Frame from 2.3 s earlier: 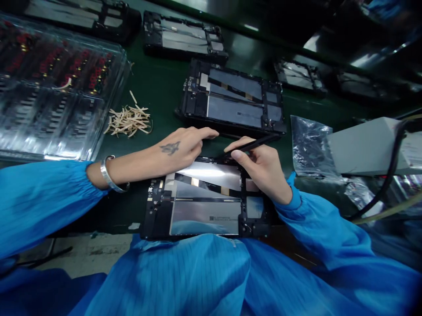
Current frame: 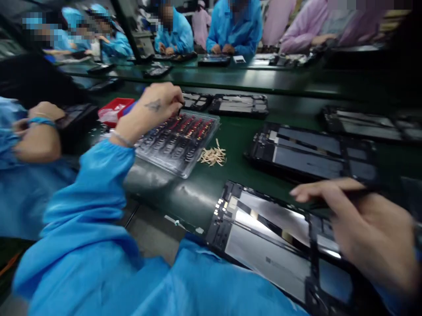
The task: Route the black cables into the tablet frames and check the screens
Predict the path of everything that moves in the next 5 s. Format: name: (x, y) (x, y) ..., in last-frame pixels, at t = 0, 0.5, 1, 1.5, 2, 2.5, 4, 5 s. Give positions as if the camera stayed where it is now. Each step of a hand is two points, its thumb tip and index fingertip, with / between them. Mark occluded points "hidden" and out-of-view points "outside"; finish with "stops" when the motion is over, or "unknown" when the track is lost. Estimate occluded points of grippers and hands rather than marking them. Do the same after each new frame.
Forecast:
black tweezers: (343, 197) (313, 186) (309, 186) (298, 196) (301, 188) (306, 187) hidden (341, 206)
thin black flex cable: (179, 111) (278, 178) (284, 182) (281, 183) (275, 185) (281, 186) hidden (273, 212)
left hand: (186, 108)/(187, 108) (278, 217)/(287, 214) (282, 198)/(283, 191) (273, 183)/(262, 185) (212, 149)/(212, 150) (300, 175)/(288, 182) (215, 176)/(217, 177) (228, 221)/(228, 207)
right hand: (305, 180)/(295, 189) (295, 181)/(282, 187) (283, 184)/(278, 188) (281, 190)/(277, 195) (277, 188)/(274, 191) (287, 183)/(280, 184) unknown

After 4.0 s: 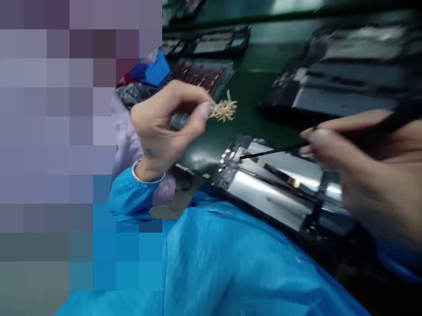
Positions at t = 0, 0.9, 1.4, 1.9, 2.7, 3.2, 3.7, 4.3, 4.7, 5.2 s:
black tweezers: hidden (364, 132) (366, 131) (329, 151) (328, 153) hidden hidden (348, 169) (351, 175) (346, 175)
thin black flex cable: hidden (289, 153) (325, 131) (306, 137) (282, 147) hidden hidden (310, 148) (313, 151) (313, 154)
left hand: (211, 110)/(214, 113) (229, 165)/(229, 152) (289, 132)/(287, 133) (283, 135)/(279, 141) (232, 137)/(235, 136) (184, 171)/(185, 174) (186, 146)/(182, 149) (268, 148)/(280, 147) (265, 155)/(275, 153) (264, 158)/(275, 157)

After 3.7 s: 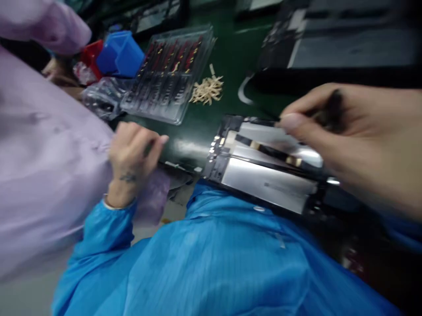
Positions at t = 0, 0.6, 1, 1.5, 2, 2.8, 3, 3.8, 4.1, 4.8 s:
black tablet frame with silver backplate: (274, 171) (274, 171) (274, 171) (274, 171) (274, 171) (274, 171) (274, 171) (288, 174) (286, 172) (275, 164)
black tweezers: hidden (367, 134) (370, 141) (363, 141) (365, 142) (356, 144) (355, 144) (313, 211) (303, 195) (256, 188)
thin black flex cable: hidden (314, 114) (318, 118) (319, 122) (320, 124) (327, 120) (328, 120) (349, 122) stops
left hand: (169, 136)/(167, 141) (263, 124)/(278, 120) (261, 133)/(273, 129) (262, 137)/(274, 133) (261, 139)/(272, 136) (267, 138)/(291, 133) (269, 137)/(291, 133) (311, 114)/(292, 126) (335, 67)/(307, 117) (287, 111)/(286, 118)

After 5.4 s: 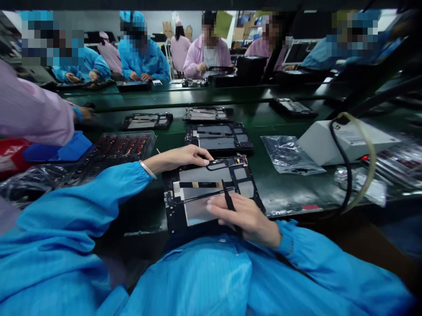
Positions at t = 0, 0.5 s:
left hand: (212, 165)/(215, 164) (230, 138)/(225, 150)

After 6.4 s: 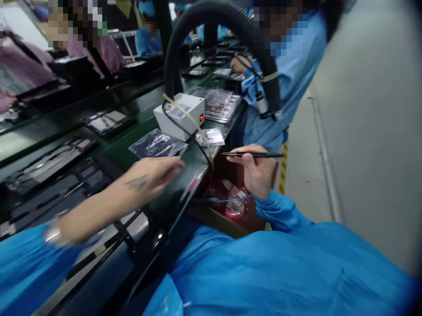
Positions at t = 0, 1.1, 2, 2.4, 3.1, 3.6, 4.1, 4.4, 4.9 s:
black tablet frame with silver backplate: (109, 250) (81, 280) (91, 287) stops
black tweezers: (254, 154) (102, 189) (71, 223) (72, 220) hidden hidden (13, 252) outside (3, 264)
right hand: (243, 153)/(238, 151) (79, 197)/(83, 197) (61, 240)/(69, 240) (60, 238)/(70, 236) unknown

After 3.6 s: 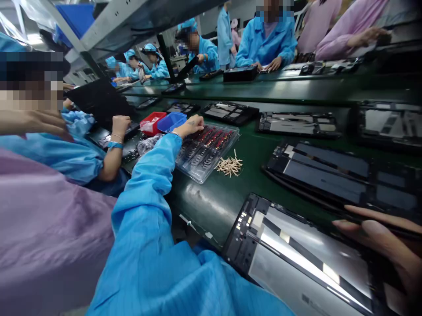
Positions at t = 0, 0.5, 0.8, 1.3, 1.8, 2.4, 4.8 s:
black tweezers: hidden (369, 216) (341, 201) (340, 205) (324, 218) (340, 206) hidden
thin black flex cable: hidden (229, 120) (309, 194) (313, 180) (318, 194) (305, 197) hidden
left hand: (206, 127)/(203, 126) (225, 120)/(227, 120) (298, 232)/(309, 231) (308, 206)/(311, 198) (297, 197)/(291, 199) (232, 159)/(249, 152) (194, 226)/(204, 222)

